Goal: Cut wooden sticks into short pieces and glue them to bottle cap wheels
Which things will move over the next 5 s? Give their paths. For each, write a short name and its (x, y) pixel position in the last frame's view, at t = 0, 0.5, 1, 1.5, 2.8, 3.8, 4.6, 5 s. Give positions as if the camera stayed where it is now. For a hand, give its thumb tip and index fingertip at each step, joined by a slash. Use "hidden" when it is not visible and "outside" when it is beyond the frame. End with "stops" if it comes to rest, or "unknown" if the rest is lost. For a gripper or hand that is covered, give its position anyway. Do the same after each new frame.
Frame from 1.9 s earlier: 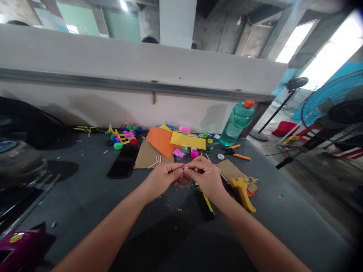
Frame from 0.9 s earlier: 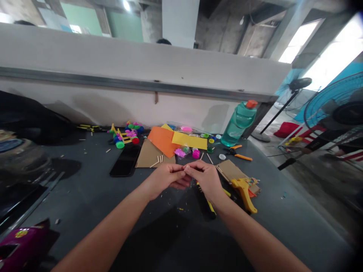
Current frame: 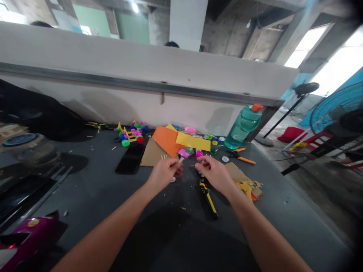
yellow and black shears: (206, 193) (205, 186) (202, 186) (199, 186) (203, 180) (209, 180) stops
short wooden stick: (181, 160) (174, 156) (178, 157) (180, 161) (179, 157) hidden hidden hidden
left hand: (182, 164)/(182, 170) (171, 160)/(176, 157) (175, 163)/(181, 160) (173, 164)/(181, 161) (180, 162)/(179, 165) (194, 184)/(188, 190) (195, 195)/(188, 197) (195, 195)/(188, 195)
right hand: (197, 167)/(197, 164) (206, 200)/(214, 180) (203, 204)/(203, 182) (201, 203)/(203, 182) (203, 188)/(205, 175) (191, 197)/(186, 199) stops

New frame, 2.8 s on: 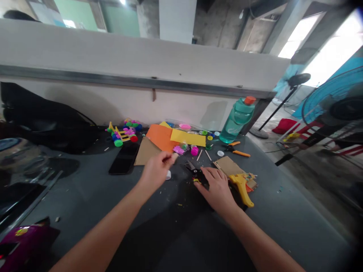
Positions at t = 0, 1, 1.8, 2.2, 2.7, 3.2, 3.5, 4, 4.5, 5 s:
short wooden stick: (172, 154) hidden hidden hidden hidden hidden hidden (196, 181) stops
left hand: (173, 160)/(172, 163) (189, 180)/(183, 187) (190, 191)/(183, 193) (190, 191)/(183, 192) (190, 188)/(182, 192) (190, 191)/(184, 194) (191, 188)/(184, 192) (197, 189)/(196, 194) (193, 189)/(192, 194) (180, 176)/(181, 177)
right hand: (197, 183)/(200, 170) (186, 193)/(181, 195) (186, 194)/(182, 196) (186, 193)/(182, 195) (188, 190)/(184, 194) (187, 190)/(185, 191) (189, 189)/(186, 191) (195, 181)/(196, 181) (191, 185)/(190, 182) (182, 194)/(179, 192)

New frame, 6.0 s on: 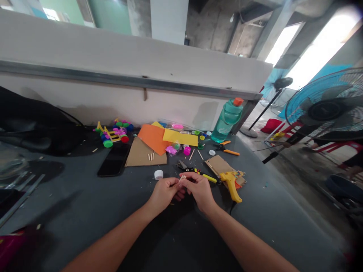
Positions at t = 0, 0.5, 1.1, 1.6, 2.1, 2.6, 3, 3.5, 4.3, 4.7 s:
short wooden stick: (182, 179) (182, 181) (182, 182) (186, 182) (184, 184) (178, 186) hidden hidden (180, 185) (186, 181)
left hand: (185, 182)/(185, 189) (186, 184)/(184, 192) (187, 185)/(183, 194) (184, 185)/(189, 190) (188, 191)/(186, 197) (174, 190)/(177, 195) (177, 184)/(179, 187) (180, 189)/(179, 188) (176, 177)/(179, 186) (185, 184)/(187, 195)
right hand: (182, 181)/(180, 176) (182, 180)/(180, 179) (182, 182)/(180, 181) (187, 177)/(186, 179) (184, 181)/(185, 183) (180, 187)/(177, 186) (179, 189)/(174, 192) (178, 191)/(174, 195) (180, 186)/(178, 188) (185, 183)/(184, 184)

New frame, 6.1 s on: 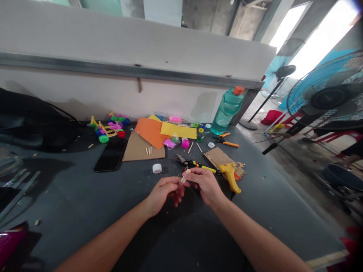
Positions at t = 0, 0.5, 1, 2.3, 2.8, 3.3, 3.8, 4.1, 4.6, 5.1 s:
yellow and black shears: (193, 165) (193, 165) (189, 171) (187, 168) (184, 171) (180, 172) (180, 172) (181, 171) (187, 165) (188, 166)
short wooden stick: (185, 177) (178, 171) (167, 164) (140, 148) (160, 154) (157, 155) (157, 155) (158, 155) (133, 152) (133, 153)
left hand: (179, 188)/(188, 188) (177, 175)/(175, 186) (165, 169)/(165, 178) (140, 153)/(140, 156) (158, 157)/(163, 160) (158, 159)/(160, 166) (157, 157)/(159, 165) (157, 156)/(161, 156) (132, 155)/(128, 157) (142, 157)/(140, 159)
right hand: (185, 174)/(184, 177) (185, 174)/(185, 169) (194, 183)/(196, 165) (193, 183)/(190, 165) (192, 188)/(188, 165) (190, 188)/(188, 164) (191, 189)/(188, 164) (191, 186)/(188, 164) (192, 179)/(193, 161) (192, 179)/(192, 162)

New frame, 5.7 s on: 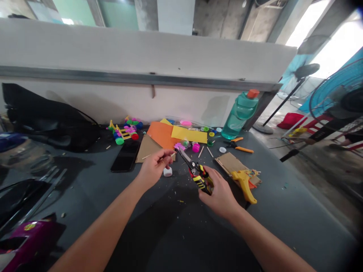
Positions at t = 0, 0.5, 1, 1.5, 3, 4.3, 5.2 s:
yellow and black shears: (197, 173) (193, 175) (193, 176) (193, 181) (198, 180) (199, 180) (191, 184)
short wooden stick: (172, 155) (171, 155) (170, 156) (171, 159) (177, 163) (177, 160) (173, 159)
left hand: (170, 157)/(173, 154) (174, 158)/(174, 164) (174, 159)/(173, 165) (174, 161)/(174, 167) (178, 163)/(178, 170) (177, 160)/(178, 163) (177, 161)/(176, 166)
right hand: (203, 189)/(201, 167) (202, 195)/(199, 169) (201, 196)/(199, 169) (201, 198)/(197, 173) (197, 198)/(199, 183) (196, 197)/(200, 184) (194, 202)/(198, 189)

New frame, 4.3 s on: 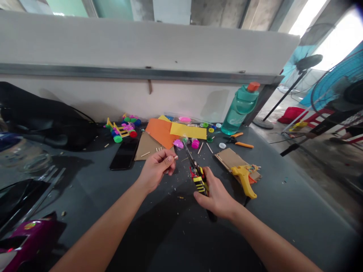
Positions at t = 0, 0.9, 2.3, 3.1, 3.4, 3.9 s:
yellow and black shears: (197, 176) (190, 180) (190, 180) (200, 171) stops
short wooden stick: (175, 157) (171, 156) (171, 154) (142, 150) (146, 153) (150, 149)
left hand: (175, 157)/(176, 160) (175, 158)/(174, 163) (174, 159)/(173, 164) (138, 151)/(138, 154) (142, 155)/(141, 157) (149, 152)/(148, 154)
right hand: (195, 193)/(199, 181) (193, 199)/(197, 185) (194, 197)/(198, 184) (198, 183)/(204, 177) (197, 185)/(203, 178) (199, 181)/(206, 169)

